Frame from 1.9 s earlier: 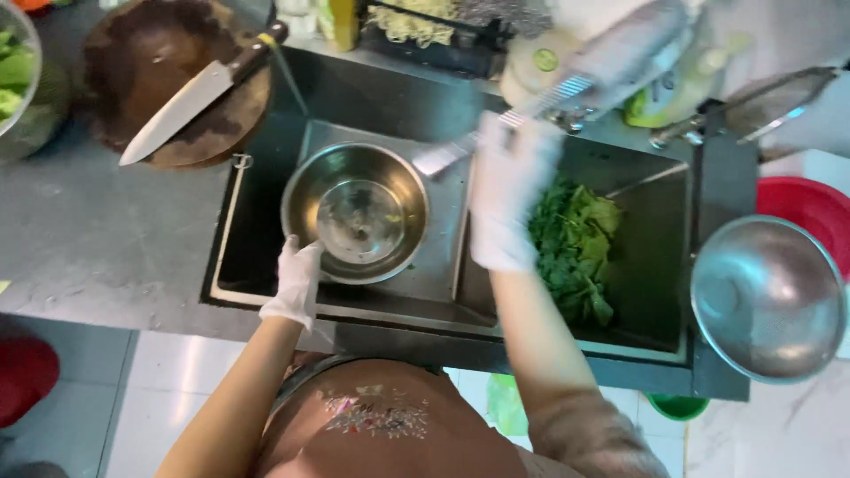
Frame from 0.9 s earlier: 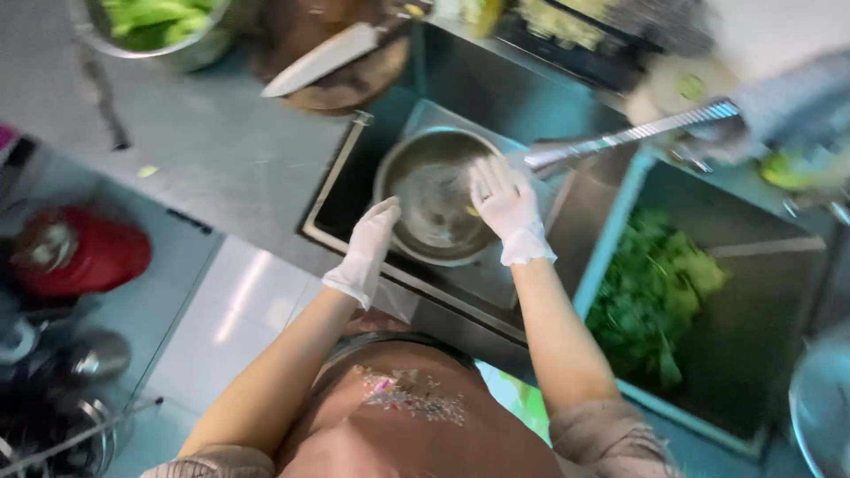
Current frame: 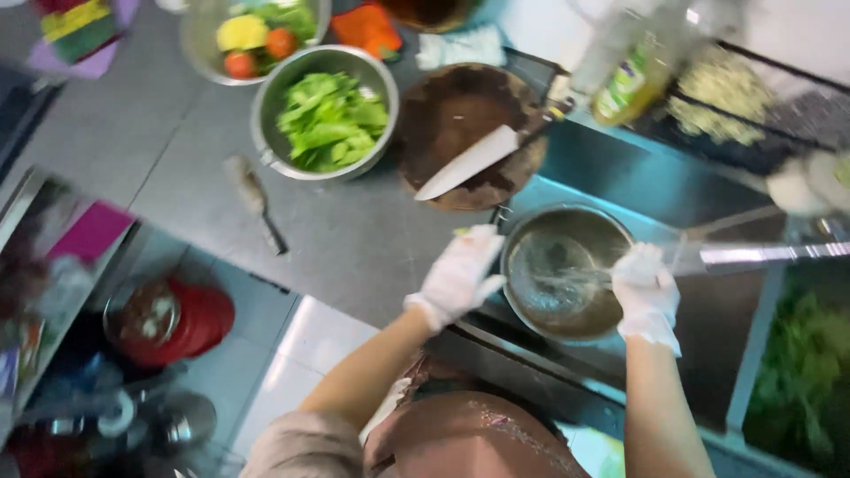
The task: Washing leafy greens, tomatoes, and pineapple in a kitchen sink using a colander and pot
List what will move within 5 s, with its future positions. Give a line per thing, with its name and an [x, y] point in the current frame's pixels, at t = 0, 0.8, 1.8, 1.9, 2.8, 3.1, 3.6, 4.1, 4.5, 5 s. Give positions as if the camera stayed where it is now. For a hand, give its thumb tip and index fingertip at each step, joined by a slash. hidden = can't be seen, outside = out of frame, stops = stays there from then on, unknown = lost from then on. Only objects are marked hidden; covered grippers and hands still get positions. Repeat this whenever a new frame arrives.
steel pot: [568, 272] [551, 272] [551, 272] [551, 272] [570, 271] [600, 260] [604, 244] [642, 209] [596, 299] [603, 299]
flexible chrome faucet sprayer: [757, 252] [798, 306] [750, 293] [750, 293] [755, 217] [762, 269] [774, 291] [781, 295] [777, 294] [785, 296]
left hand: [502, 282]/[501, 240] [662, 285]/[664, 293] [649, 328]/[647, 305] [660, 333]/[653, 311] [559, 304]/[536, 304] [590, 273]/[582, 266] [629, 256]/[628, 262] [639, 248]/[632, 264] [561, 295]/[542, 269] [563, 308]/[535, 302]
right hand: [662, 259]/[661, 244] [749, 308]/[777, 300] [620, 324]/[619, 322] [607, 360]/[611, 361] [753, 230]/[772, 219] [756, 284]/[772, 263] [754, 306]/[781, 287] [755, 310]/[781, 290] [752, 300]/[780, 285] [756, 294]/[790, 289]

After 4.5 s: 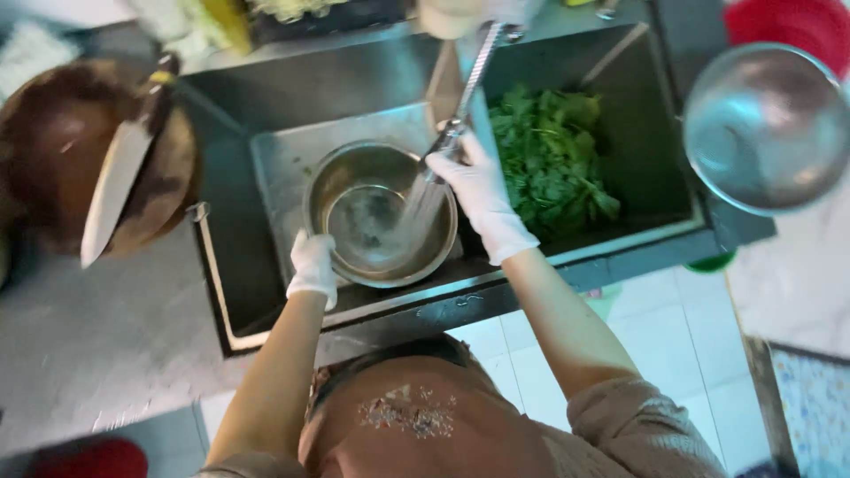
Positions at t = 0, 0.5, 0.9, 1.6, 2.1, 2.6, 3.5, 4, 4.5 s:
flexible chrome faucet sprayer: [454, 129] [454, 129] [436, 114] stops
steel mesh colander: [766, 127] [766, 127] [766, 127] [723, 120] [456, 241] [510, 218] [511, 204] [466, 248] [376, 290]
bunch of dark leafy greens: [547, 159] [547, 159] [547, 159] [547, 159] [547, 159] [536, 153] [506, 220] [468, 254] [384, 295]
left hand: [330, 240]/[306, 227] [350, 246]/[333, 255] [344, 250]/[310, 234] [631, 209]/[568, 197] [451, 342]/[422, 338] [484, 313]/[472, 318] [486, 284]/[468, 277] [481, 340]/[456, 331] [417, 381]/[400, 381]
right hand: [424, 153]/[440, 123] [419, 147]/[448, 123] [458, 162]/[478, 131] [654, 219]/[649, 221] [556, 130]/[576, 102] [548, 171]/[540, 153] [628, 126]/[603, 108] [493, 138]/[505, 107] [562, 150]/[560, 130]

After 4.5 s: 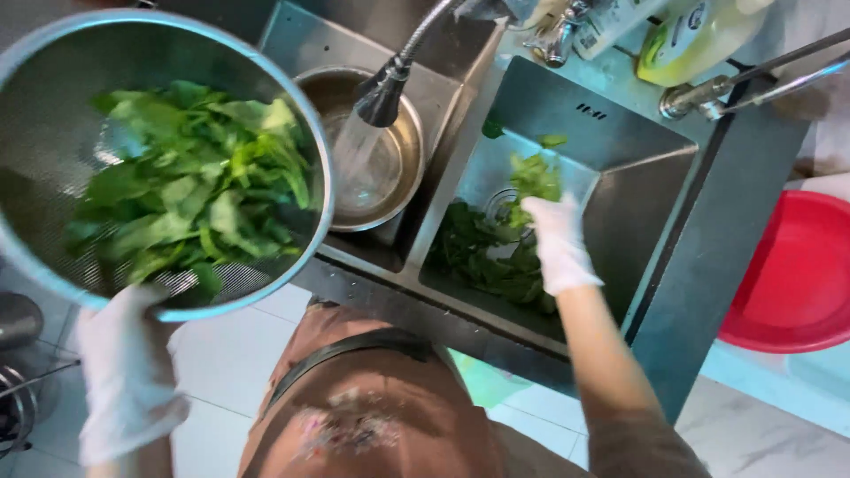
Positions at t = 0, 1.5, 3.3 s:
steel mesh colander: [159, 165] [339, 146] [339, 146]
bunch of dark leafy greens: [193, 186] [345, 158] [345, 158]
left hand: [161, 289]/[150, 279] [273, 197]/[258, 160] [271, 182]/[262, 155]
right hand: [521, 204]/[536, 186] [434, 255]/[472, 208] [460, 221]/[459, 213]

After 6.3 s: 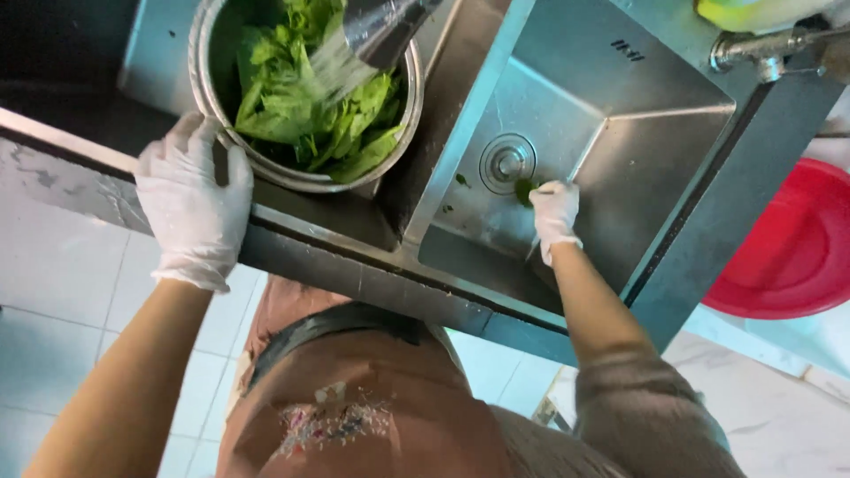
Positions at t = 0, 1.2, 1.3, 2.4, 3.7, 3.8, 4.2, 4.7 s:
steel mesh colander: [307, 80] [307, 80] [307, 80] [300, 71] [280, 57] [265, 48] outside [197, 27]
bunch of dark leafy greens: [316, 93] [316, 93] [316, 93] [297, 72] hidden hidden [219, 31] [219, 31]
round metal drain strainer: [507, 165] [506, 165] [505, 164] [578, 122] stops
left hand: [231, 147]/[218, 119] [227, 153]/[209, 129] [226, 150]/[209, 126] [250, 154]/[228, 133] outside [1, 64]/[14, 20] outside outside
right hand: [525, 196]/[528, 195] [504, 162]/[508, 177] [504, 161]/[508, 174] [336, 55]/[373, 11] [288, 53]/[296, 66] [270, 52]/[271, 67] outside/[16, 10] [252, 32]/[235, 4]

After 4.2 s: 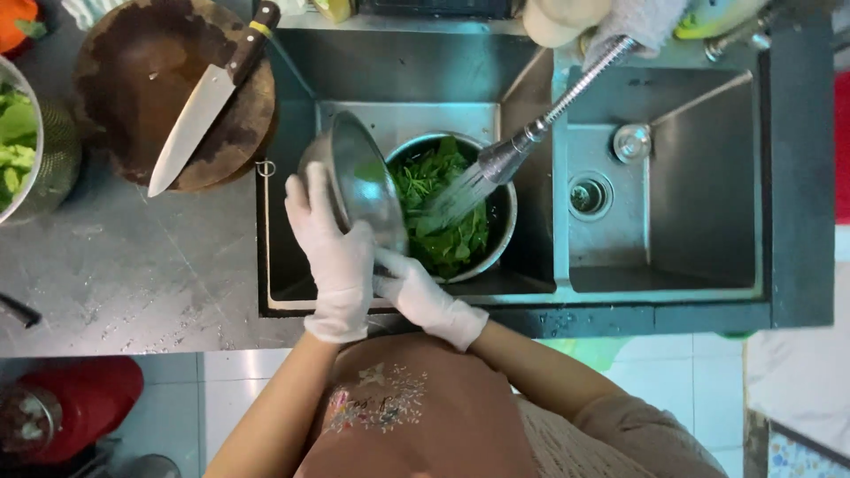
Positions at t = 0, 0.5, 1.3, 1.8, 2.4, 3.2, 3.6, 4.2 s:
flexible chrome faucet sprayer: [534, 131] [534, 131] [534, 131] [540, 134] [520, 96] stops
steel mesh colander: [356, 199] [376, 210] [300, 225] [307, 233] [280, 237] [262, 246] stops
bunch of dark leafy greens: [442, 206] [442, 206] [433, 196] [438, 192] [424, 197] [422, 203] [418, 197] [409, 198]
left hand: [357, 229]/[307, 170] [327, 235]/[318, 171] [244, 286]/[194, 218] [257, 292]/[217, 236] [238, 307]/[187, 256] [226, 318]/[169, 272] [233, 314]/[175, 269] [235, 317]/[174, 275]
right hand: [361, 274]/[356, 242] [411, 199]/[400, 189] [453, 234]/[444, 221] [498, 187]/[509, 159] [415, 201]/[427, 148] [434, 235]/[438, 171] [440, 185]/[452, 170] [429, 223]/[421, 174]

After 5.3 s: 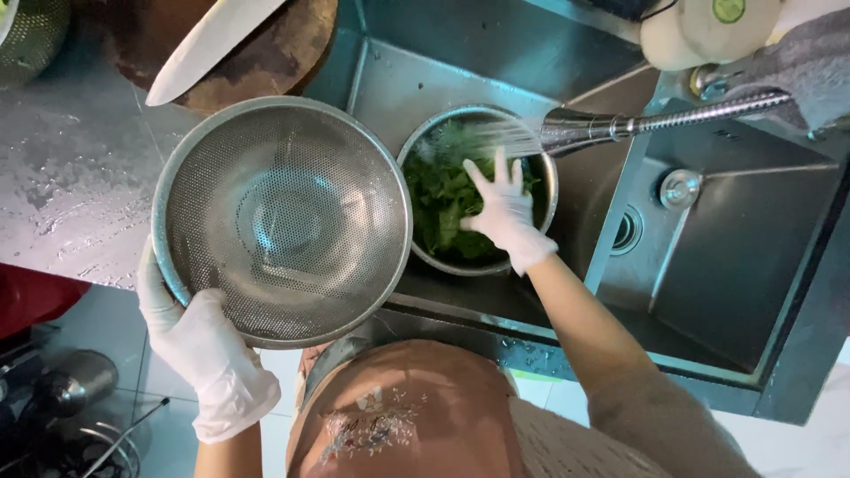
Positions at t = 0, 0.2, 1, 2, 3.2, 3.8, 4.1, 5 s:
bunch of dark leafy greens: [454, 199] [453, 197] [456, 199] [488, 202] [464, 197] [464, 197] [464, 189] [454, 195]
left hand: [224, 302]/[158, 237] [219, 309]/[158, 240] [223, 307]/[160, 242] [224, 314]/[161, 245] [234, 310]/[175, 239] [237, 308]/[178, 242] [232, 309]/[170, 248] [234, 303]/[173, 249]
right hand: [466, 223]/[466, 163] [492, 239]/[487, 230] [459, 235]/[466, 161] [416, 225]/[411, 171] [484, 196]/[485, 164] [452, 236]/[476, 170] [462, 241]/[468, 225] [486, 214]/[495, 181]

